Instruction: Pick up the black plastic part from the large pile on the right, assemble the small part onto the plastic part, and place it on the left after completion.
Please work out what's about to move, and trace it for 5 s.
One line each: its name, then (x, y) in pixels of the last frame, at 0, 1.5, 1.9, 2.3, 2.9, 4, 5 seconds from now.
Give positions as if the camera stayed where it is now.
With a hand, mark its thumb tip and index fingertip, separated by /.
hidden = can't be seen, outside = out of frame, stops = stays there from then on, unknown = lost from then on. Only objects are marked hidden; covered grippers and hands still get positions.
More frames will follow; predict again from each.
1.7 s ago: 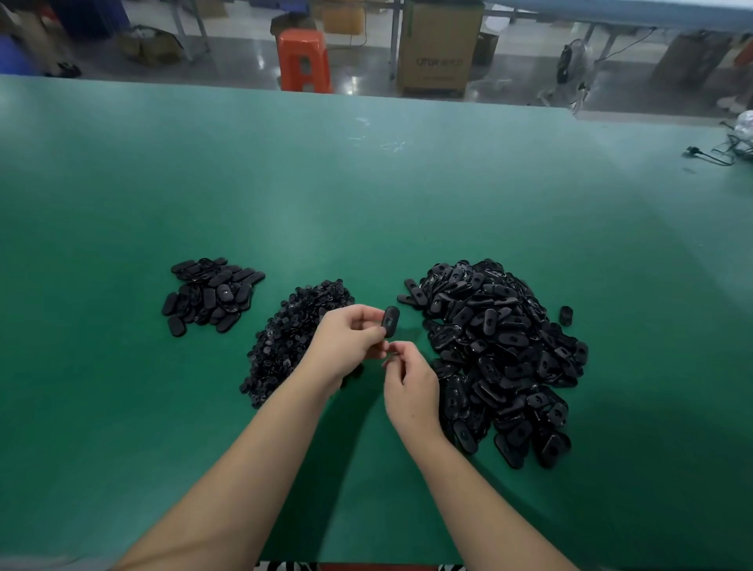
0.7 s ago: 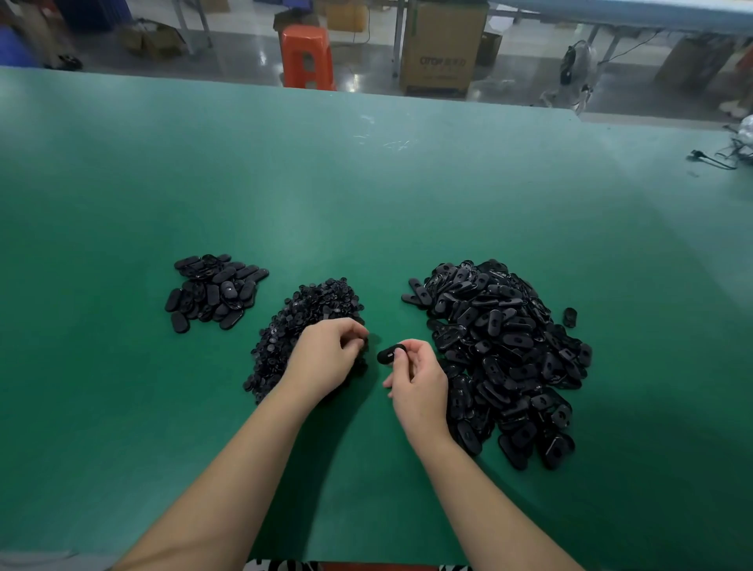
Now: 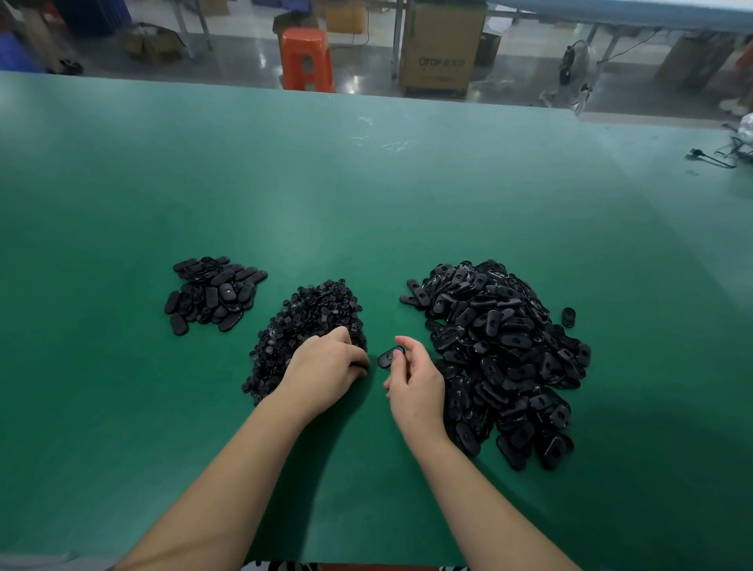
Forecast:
left hand: (366, 362)/(373, 359) (374, 348)/(376, 345) (372, 348)/(375, 342) (371, 348)/(374, 348) (379, 348)/(381, 351) (387, 352)/(393, 346) (387, 356)/(385, 361)

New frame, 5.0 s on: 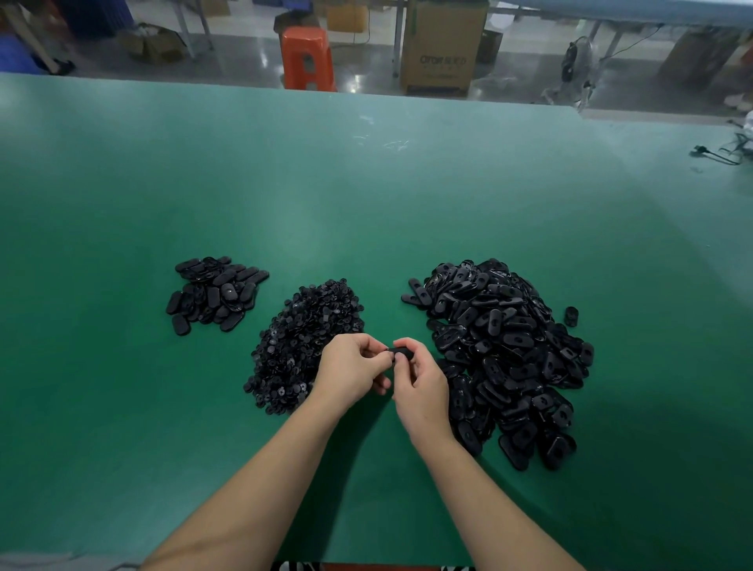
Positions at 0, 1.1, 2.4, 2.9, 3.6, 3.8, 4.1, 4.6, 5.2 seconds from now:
black oval plastic part: (400, 353) (397, 354) (173, 286) stops
black oval plastic part: (413, 299) (413, 299) (416, 302) (412, 308) (395, 354) stops
left hand: (388, 356)/(387, 360) (387, 356)/(388, 356) (406, 303)/(401, 296) (407, 308)/(394, 302) (378, 363)/(380, 350) (329, 342)/(323, 332) (320, 347)/(306, 335) (308, 335)/(311, 337) (312, 336)/(319, 336)

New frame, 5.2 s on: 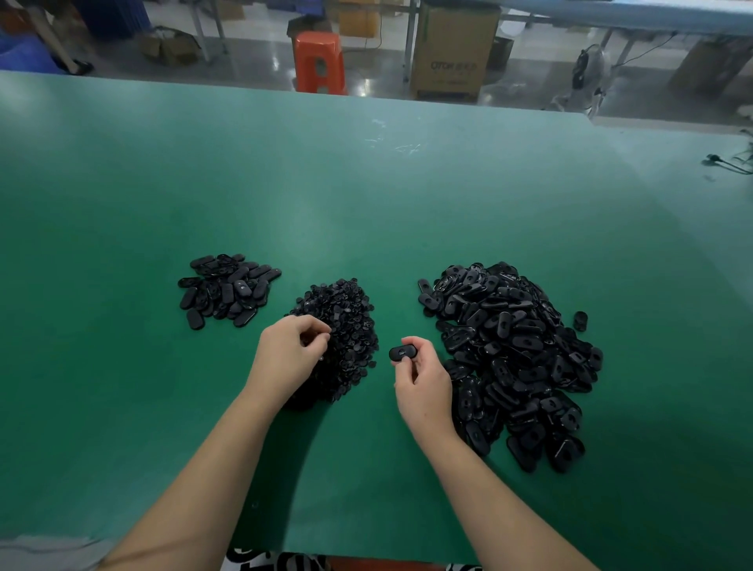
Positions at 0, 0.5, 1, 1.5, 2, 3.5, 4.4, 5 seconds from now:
small black plastic insert: (329, 333) (370, 336) (391, 348) (399, 349) hidden hidden hidden hidden
left hand: (323, 334)/(330, 333) (365, 342)/(369, 333) (384, 353)/(385, 350) (397, 350)/(396, 354) (399, 350)/(398, 355) (397, 353)/(401, 354) (402, 356)/(399, 361) (397, 356)/(399, 361)

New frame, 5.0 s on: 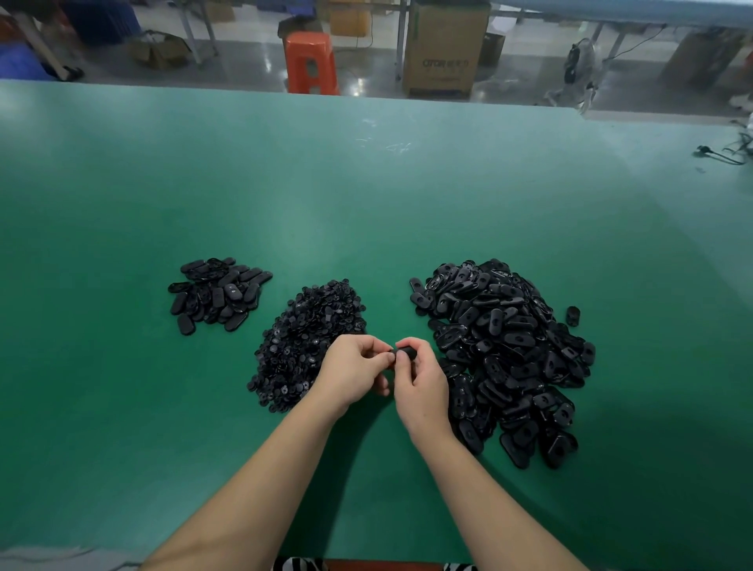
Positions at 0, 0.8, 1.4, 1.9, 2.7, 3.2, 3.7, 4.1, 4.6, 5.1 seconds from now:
black oval plastic part: (405, 353) (283, 300) hidden hidden hidden hidden hidden hidden hidden hidden
black oval plastic part: hidden hidden hidden hidden (385, 327) (395, 342) (395, 354) (387, 350) (392, 354) (391, 355)
left hand: (389, 356)/(391, 361) (277, 307)/(277, 306) (310, 289)/(316, 287) (451, 335)/(432, 336) (381, 325)/(389, 321) (395, 370)/(396, 344) (378, 365)/(380, 347) (372, 364)/(375, 338) (370, 363)/(375, 350) (324, 337)/(321, 338)
right hand: (400, 355)/(396, 350) (395, 350)/(390, 344) (387, 359)/(381, 355) unknown

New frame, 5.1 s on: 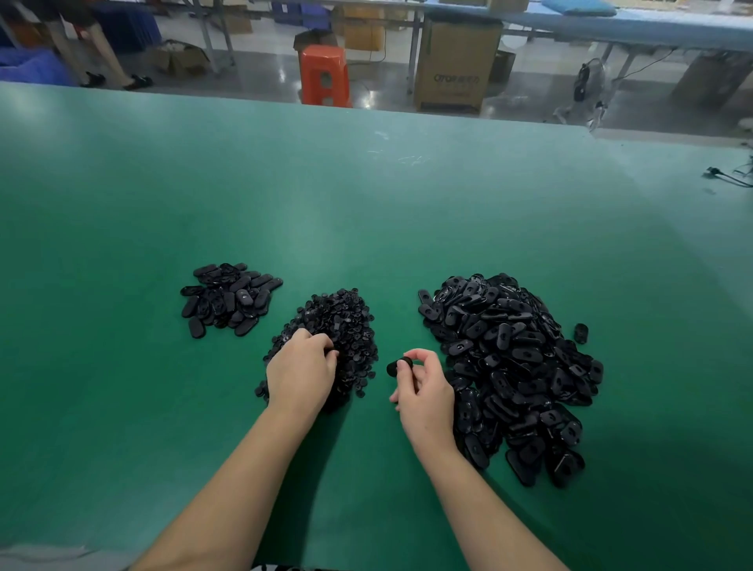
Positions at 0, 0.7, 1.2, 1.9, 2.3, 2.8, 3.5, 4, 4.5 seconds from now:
left hand: (332, 345)/(329, 346) (315, 348)/(316, 328) (323, 348)/(332, 344) (392, 356)/(395, 346) (385, 355)/(391, 352) (391, 358)/(393, 355) (396, 357)/(391, 358) (393, 358)/(394, 353) (396, 363)/(402, 359)

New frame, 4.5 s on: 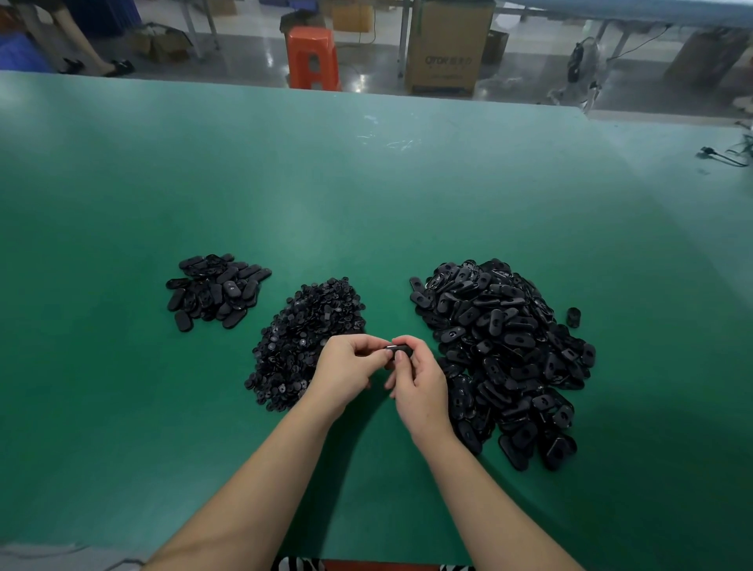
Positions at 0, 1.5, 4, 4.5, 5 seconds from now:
left hand: (388, 352)/(394, 348) (386, 353)/(397, 357) (456, 360)/(454, 344) (455, 360)/(466, 361) (419, 313)/(427, 313)

